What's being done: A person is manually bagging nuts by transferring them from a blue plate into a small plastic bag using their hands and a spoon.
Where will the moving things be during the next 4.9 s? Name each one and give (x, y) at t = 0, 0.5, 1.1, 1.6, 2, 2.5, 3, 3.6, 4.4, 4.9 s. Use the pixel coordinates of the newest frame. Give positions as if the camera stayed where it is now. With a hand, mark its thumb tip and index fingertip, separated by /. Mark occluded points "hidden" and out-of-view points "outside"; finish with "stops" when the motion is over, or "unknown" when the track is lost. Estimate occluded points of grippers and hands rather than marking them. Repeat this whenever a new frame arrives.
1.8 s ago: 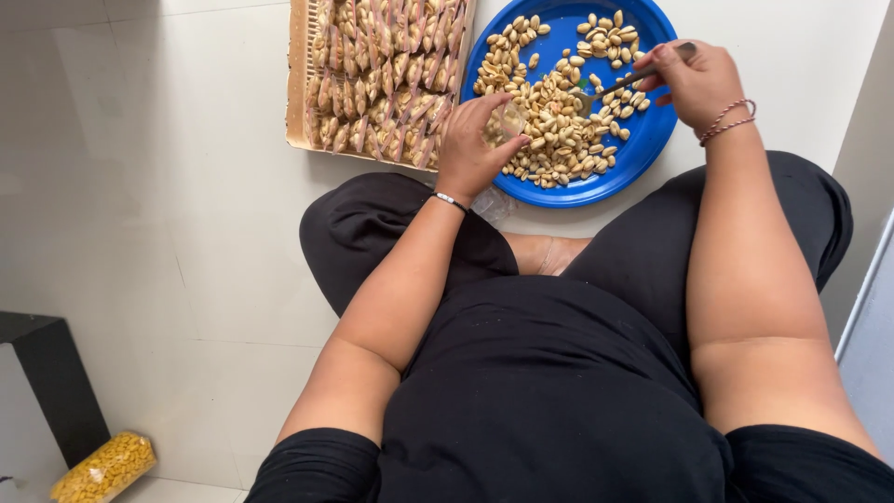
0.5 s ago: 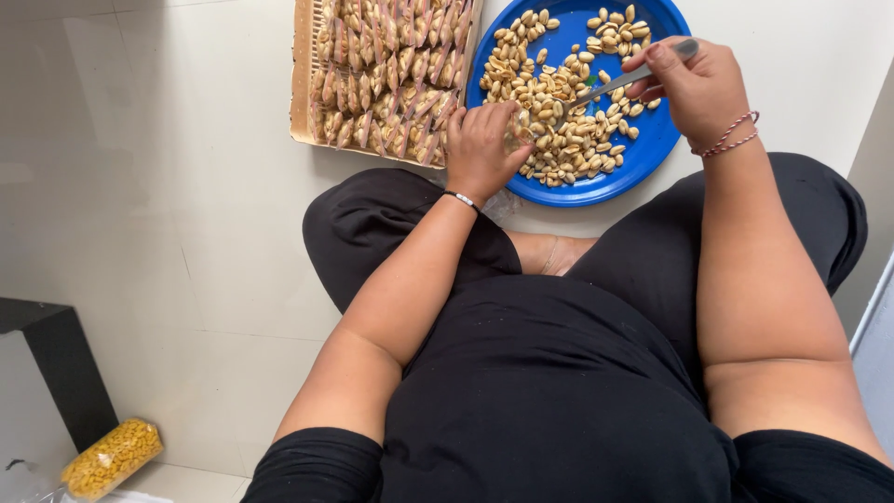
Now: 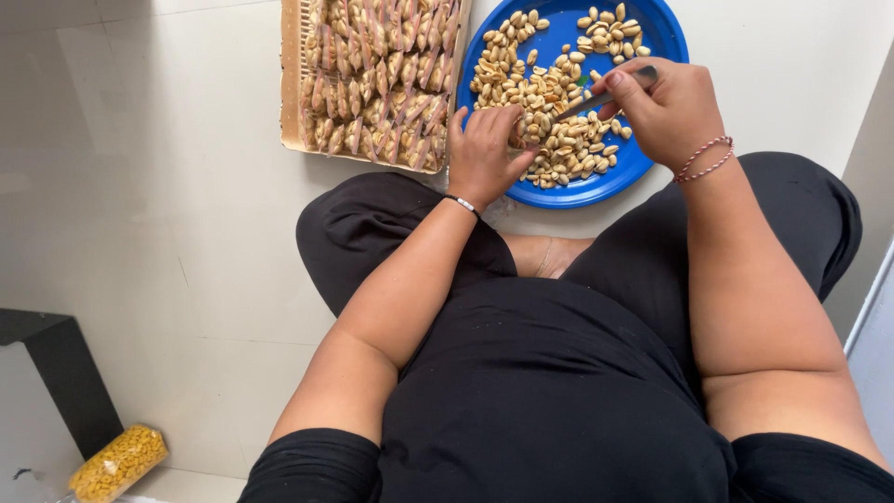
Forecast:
metal spoon: (587, 103) (562, 125) (570, 123) (580, 123) (570, 129) (576, 116) (588, 116) (566, 116) (561, 117) (570, 125)
small clear zip bag of nuts: (524, 134) (529, 141) (532, 136) (530, 133) (527, 138) (522, 128) (456, 75) (472, 71) (481, 66) (493, 76)
left hand: (530, 148)/(519, 109) (539, 154)/(538, 112) (538, 152)/(532, 109) (540, 146)/(531, 102) (537, 147)/(531, 105) (532, 135)/(526, 100) (483, 84)/(450, 45) (497, 84)/(465, 40) (508, 79)/(472, 31) (516, 90)/(488, 37)
right hand: (609, 76)/(602, 87) (575, 109)/(584, 111) (583, 98)/(595, 104) (600, 107)/(605, 115) (582, 119)/(586, 121) (593, 102)/(595, 105) (619, 88)/(614, 93) (572, 179)/(577, 179) (468, 159)/(467, 155) (566, 171)/(560, 168)

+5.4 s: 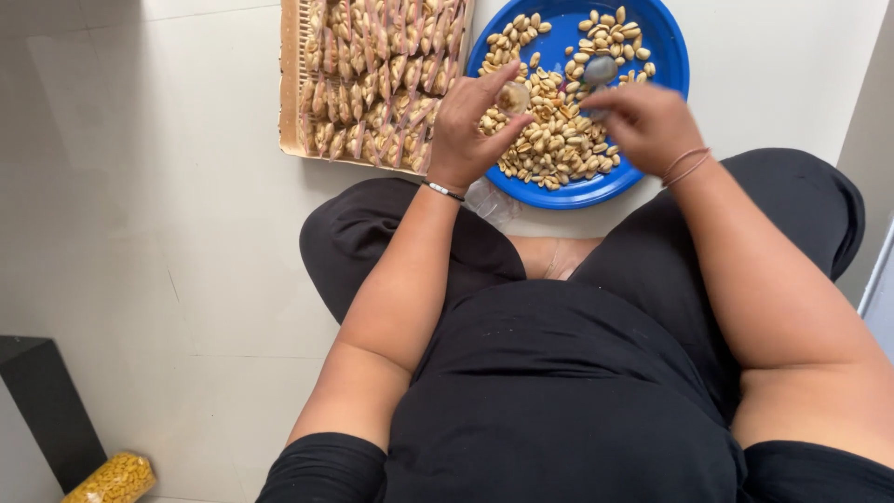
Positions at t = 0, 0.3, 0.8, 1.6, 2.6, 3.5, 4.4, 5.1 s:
metal spoon: (598, 84) (702, 42) (621, 73) (602, 80) (588, 97) (561, 119) (597, 82) (661, 50)
small clear zip bag of nuts: (513, 98) (510, 96) (507, 101) (520, 117) (525, 120) (522, 123) (524, 123) (517, 114)
left hand: (528, 116)/(516, 63) (521, 114)/(516, 62) (516, 119)/(514, 65) (523, 131)/(521, 84) (530, 133)/(533, 86) (526, 133)/(530, 87) (524, 136)/(529, 87) (509, 130)/(516, 89)
right hand: (609, 115)/(589, 105) (765, 3)/(731, 18) (652, 40)/(627, 62) (636, 50)/(616, 66) (616, 81)/(605, 85) (575, 117)/(573, 121) (639, 45)/(617, 63) (704, 25)/(692, 30)

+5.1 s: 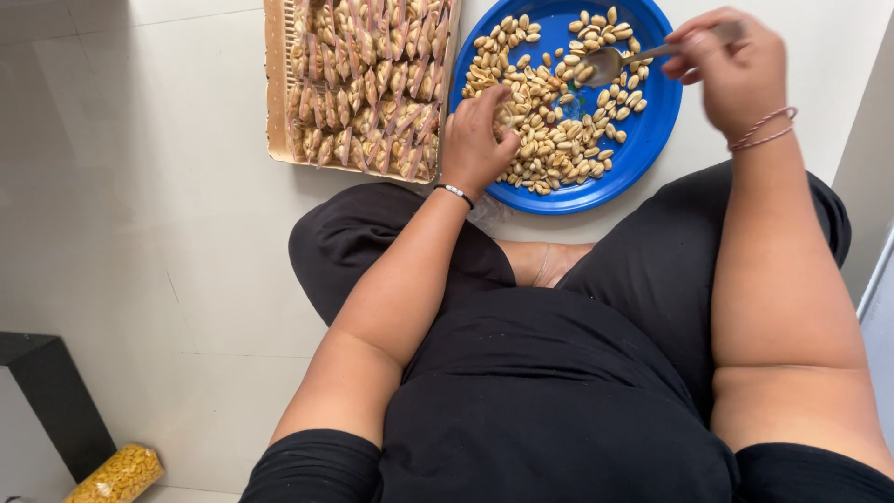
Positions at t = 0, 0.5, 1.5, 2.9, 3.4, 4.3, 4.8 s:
metal spoon: (650, 53) (578, 136) (574, 161) stops
small clear zip bag of nuts: (508, 117) (493, 115) (530, 129) (529, 137) (534, 129) (534, 120) (526, 111)
left hand: (501, 134)/(507, 93) (490, 109)/(498, 89) (520, 122)/(525, 118) (529, 132)/(529, 125) (539, 127)/(533, 105) (523, 129)/(523, 110) (521, 127)/(504, 82)
right hand: (692, 28)/(680, 33) (588, 188)/(581, 188) (550, 126)/(551, 121) (543, 136)/(544, 133) (549, 128)/(550, 127) (539, 143)/(550, 141) (567, 121)/(558, 99)

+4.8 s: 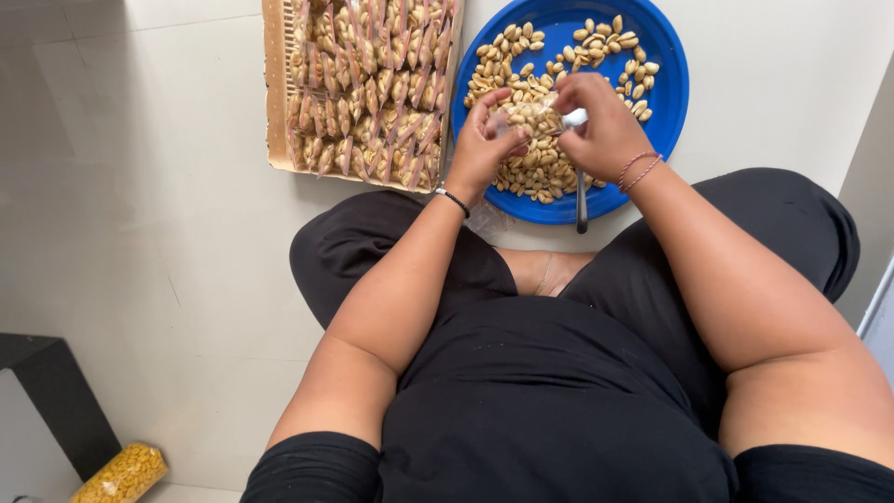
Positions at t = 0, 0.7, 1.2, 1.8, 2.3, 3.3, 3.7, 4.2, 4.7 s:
small clear zip bag of nuts: (531, 120) (540, 126) (436, 59) (284, 53) hidden hidden hidden hidden hidden
empty clear zip bag: hidden hidden hidden hidden hidden (518, 153) (541, 140) (526, 143) (533, 156)
left hand: (525, 136)/(508, 90) (542, 137)/(535, 127) (439, 69)/(436, 55) (287, 46)/(265, 32) unknown
right hand: (572, 131)/(563, 109) (561, 125)/(561, 119) (582, 93)/(571, 79) (565, 126)/(556, 117) (486, 210)/(485, 199) (547, 141)/(548, 141) (566, 121)/(556, 116) (551, 130)/(543, 120) (544, 147)/(552, 147)

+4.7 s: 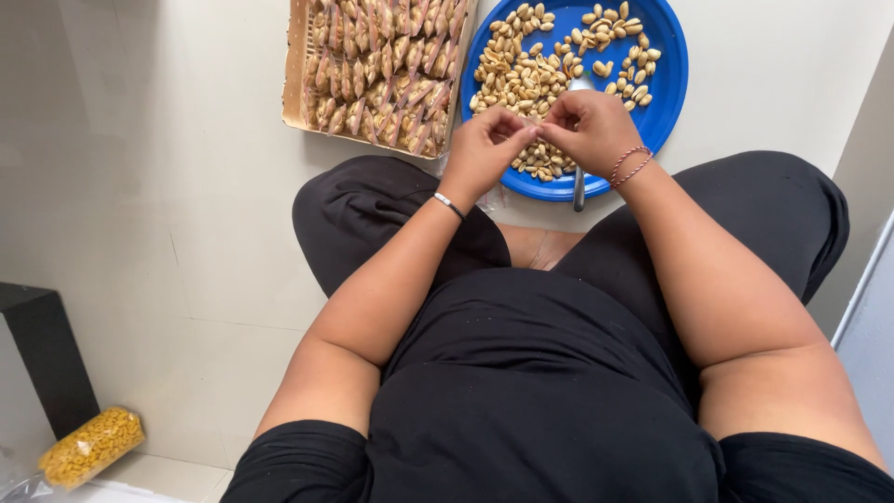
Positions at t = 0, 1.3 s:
left hand: (527, 132)/(521, 134) (541, 171)/(537, 137)
right hand: (545, 129)/(553, 130) (535, 143)/(536, 138)

